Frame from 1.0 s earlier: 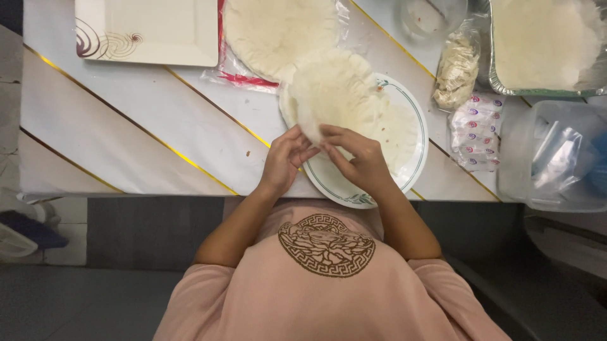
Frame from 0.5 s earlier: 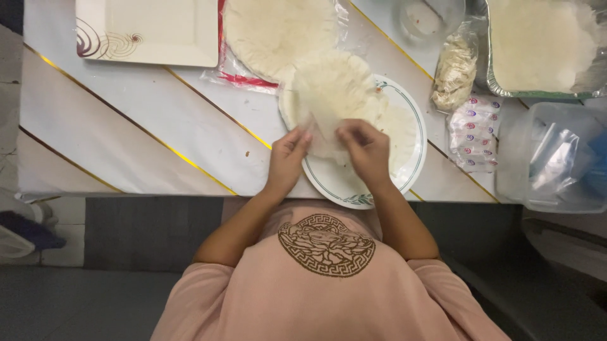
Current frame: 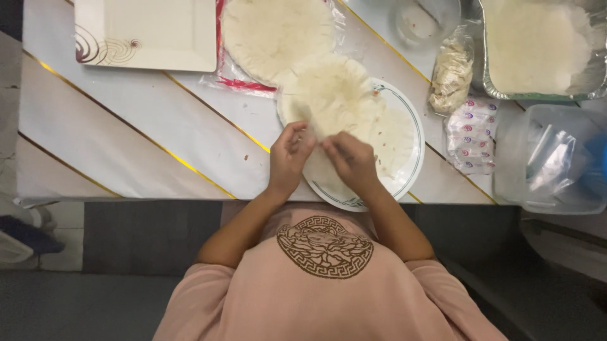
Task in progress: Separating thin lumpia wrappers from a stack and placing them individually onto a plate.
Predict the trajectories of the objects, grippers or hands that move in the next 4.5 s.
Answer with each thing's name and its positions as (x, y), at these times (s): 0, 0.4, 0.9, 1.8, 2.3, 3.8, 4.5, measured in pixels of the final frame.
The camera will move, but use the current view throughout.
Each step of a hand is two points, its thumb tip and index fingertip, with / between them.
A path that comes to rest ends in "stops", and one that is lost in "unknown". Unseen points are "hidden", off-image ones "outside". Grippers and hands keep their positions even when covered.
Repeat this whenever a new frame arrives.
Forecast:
thin round lumpia wrapper: (322, 152) (325, 160) (326, 154) (328, 154) (327, 149) (324, 152) (340, 146)
left hand: (312, 137)/(308, 124) (306, 131)/(310, 137) (318, 134)/(306, 120) (317, 144)/(312, 153) (315, 140)/(309, 148) (314, 120)/(309, 116) (313, 121)/(308, 128)
right hand: (324, 144)/(324, 147) (334, 132)/(334, 143) (335, 139)/(336, 145) (337, 138)/(338, 141) (338, 140)/(345, 134) (343, 140)/(342, 149) (376, 123)/(369, 133)

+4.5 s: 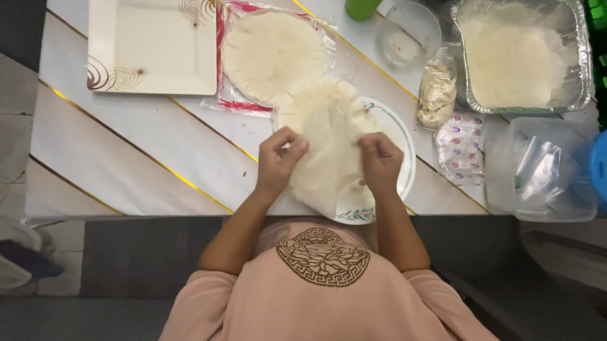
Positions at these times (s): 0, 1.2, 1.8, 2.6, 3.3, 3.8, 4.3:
thin round lumpia wrapper: (332, 159) (346, 156) (352, 137) (363, 136) (417, 137) (539, 21) (567, 49)
thin round lumpia wrapper: (322, 161) (332, 158) (324, 152) (315, 144) (225, 128) (250, 131) (353, 128)
left hand: (306, 137)/(302, 144) (326, 131)/(319, 131) (318, 127)/(318, 138) (293, 119)/(291, 129) (187, 99)/(185, 110) (235, 99)/(229, 126) (354, 151)/(353, 149)
right hand: (365, 137)/(359, 146) (367, 141)/(368, 140) (383, 125)/(372, 124) (397, 112)/(392, 125) (446, 113)/(444, 117) outside (402, 141)/(416, 63)

